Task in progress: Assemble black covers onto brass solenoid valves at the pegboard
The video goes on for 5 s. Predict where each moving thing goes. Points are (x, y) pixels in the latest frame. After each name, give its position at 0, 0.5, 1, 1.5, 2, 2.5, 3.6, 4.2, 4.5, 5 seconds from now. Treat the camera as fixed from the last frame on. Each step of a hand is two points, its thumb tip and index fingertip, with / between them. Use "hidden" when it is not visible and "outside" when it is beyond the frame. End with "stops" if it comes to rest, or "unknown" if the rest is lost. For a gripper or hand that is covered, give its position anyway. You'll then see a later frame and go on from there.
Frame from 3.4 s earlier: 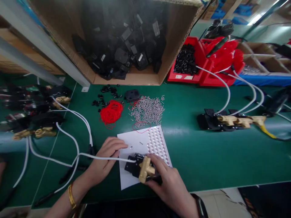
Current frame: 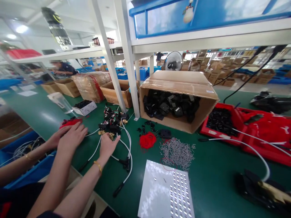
brass solenoid valve with white cable: (114, 130) (115, 135) (153, 187) (150, 185) (160, 214) (162, 208) (152, 176) (156, 179) stops
black tweezers: hidden outside outside (157, 206) (199, 203) (199, 203) (182, 190) stops
left hand: (119, 135)/(110, 131) (115, 139)/(115, 141) (143, 188)/(144, 164) (153, 198)/(152, 169) outside/(166, 212) outside/(174, 196) (152, 189)/(149, 162) (154, 193)/(153, 170) stops

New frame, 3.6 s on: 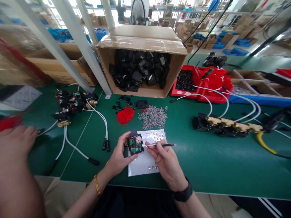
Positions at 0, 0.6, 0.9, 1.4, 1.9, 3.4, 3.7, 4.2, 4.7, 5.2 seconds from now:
brass solenoid valve with white cable: (135, 144) (139, 145) (139, 144) (139, 145) (138, 144) (138, 144) (140, 144) (153, 150) (145, 144) (147, 143)
black plastic cover: (142, 104) (142, 104) (142, 104) (142, 104) (142, 104) (179, 139) (178, 138) (156, 150) (147, 146) (148, 145)
left hand: (137, 154)/(130, 134) (139, 156)/(135, 140) (139, 157)/(136, 140) (139, 157)/(135, 140) (139, 155)/(135, 140) (140, 153)/(133, 135) (144, 153)/(135, 134) (157, 160)/(155, 139) (144, 154)/(142, 130) (143, 136)/(144, 129)
right hand: (158, 143)/(158, 145) (154, 145)/(156, 146) (152, 143)/(155, 145) (151, 144)/(153, 145) (150, 143)/(152, 144) (179, 147)/(174, 129) (176, 139)/(175, 132) (158, 151)/(155, 138) unknown

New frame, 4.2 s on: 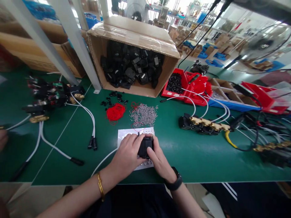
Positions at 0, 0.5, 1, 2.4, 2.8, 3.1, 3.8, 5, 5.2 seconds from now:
brass solenoid valve with white cable: (143, 147) (135, 141) (137, 140) (145, 145) stops
black plastic cover: (145, 147) (137, 143) (138, 142) hidden hidden hidden hidden hidden hidden
black tweezers: hidden hidden (149, 142) (155, 117) (166, 119) (161, 133) (162, 135) (158, 143) (163, 134)
left hand: (146, 156)/(145, 136) (134, 151)/(133, 127) (134, 134)/(135, 126) (148, 116)/(146, 116) (145, 108)/(145, 109) (124, 137)/(123, 134) (140, 137)/(140, 139) (139, 136)/(143, 139) (138, 138)/(142, 140)

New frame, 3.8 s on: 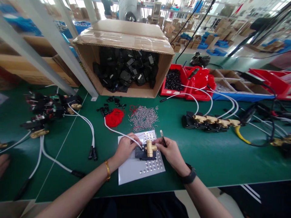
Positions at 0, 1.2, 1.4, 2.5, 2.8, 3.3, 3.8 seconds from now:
black tweezers: (163, 139) (160, 148) (165, 138) (169, 158) (165, 167) (161, 166) (155, 179)
left hand: (140, 143)/(140, 146) (139, 143)/(143, 145) (138, 145)/(143, 146) (126, 150)/(127, 150) (133, 164)/(134, 164) (141, 163)/(140, 165) (138, 162)/(131, 163)
right hand: (156, 144)/(154, 144) (160, 148)/(154, 145) (161, 140)/(156, 136) (160, 156)/(159, 156) (160, 164)/(157, 165) (160, 165)/(156, 165) (162, 174)/(155, 166)

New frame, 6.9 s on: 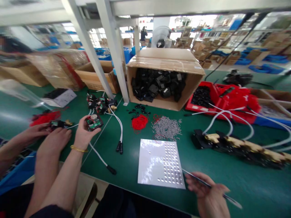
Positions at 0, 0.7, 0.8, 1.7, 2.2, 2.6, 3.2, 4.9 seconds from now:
brass solenoid valve with white cable: (93, 123) (160, 175) (160, 174) (155, 153) (155, 152) (155, 152) (154, 152) (155, 149)
black tweezers: (210, 187) (187, 166) (187, 166) (189, 163) (178, 161) (178, 162) (176, 161) hidden
left hand: (103, 128)/(92, 116) (162, 192)/(166, 158) (162, 192)/(164, 156) (157, 165)/(151, 143) (158, 164)/(154, 146) (158, 164)/(153, 145) (158, 163)/(151, 142) (156, 157)/(151, 140)
right hand: (223, 182)/(195, 177) (174, 158)/(174, 160) (174, 158)/(174, 161) (182, 158)/(181, 159) (171, 157)/(171, 158) (169, 157)/(169, 158) (168, 156)/(168, 157) unknown

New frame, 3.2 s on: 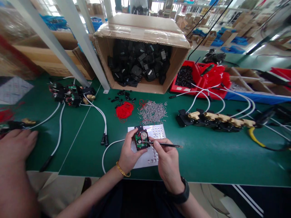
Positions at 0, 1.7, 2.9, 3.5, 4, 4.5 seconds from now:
brass solenoid valve with white cable: (141, 139) (141, 137) (156, 146) (154, 143) (161, 134) hidden
black plastic cover: hidden hidden (158, 146) (155, 145) (161, 141) hidden
black tweezers: (164, 144) hidden (167, 140) (168, 148) (170, 132) (171, 121)
left hand: (146, 148)/(137, 130) (144, 143)/(137, 128) (160, 158)/(161, 137) (149, 139)/(150, 126) (115, 112)/(116, 113) unknown

